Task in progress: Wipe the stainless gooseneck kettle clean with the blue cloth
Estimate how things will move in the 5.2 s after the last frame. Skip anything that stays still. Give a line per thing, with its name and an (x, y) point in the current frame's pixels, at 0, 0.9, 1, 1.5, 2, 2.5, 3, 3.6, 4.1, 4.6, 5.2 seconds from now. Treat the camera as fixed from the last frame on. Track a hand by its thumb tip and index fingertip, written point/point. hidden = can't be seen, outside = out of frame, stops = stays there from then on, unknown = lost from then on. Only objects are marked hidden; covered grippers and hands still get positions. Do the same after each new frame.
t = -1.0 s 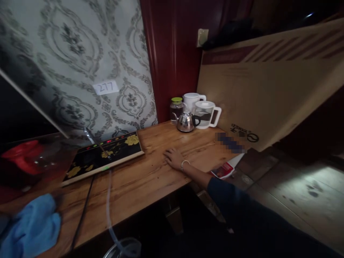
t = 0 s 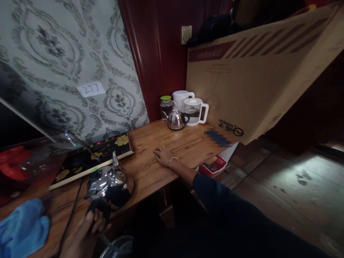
right hand: (155, 157)/(153, 153) (159, 160)/(155, 157) (158, 162)/(154, 158) (133, 184)/(131, 174) (132, 185)/(128, 175) (133, 181)/(130, 177) (134, 181)/(129, 177) (133, 181)/(130, 177) (135, 176)/(131, 173) (131, 166)/(127, 164) (125, 165)/(122, 163)

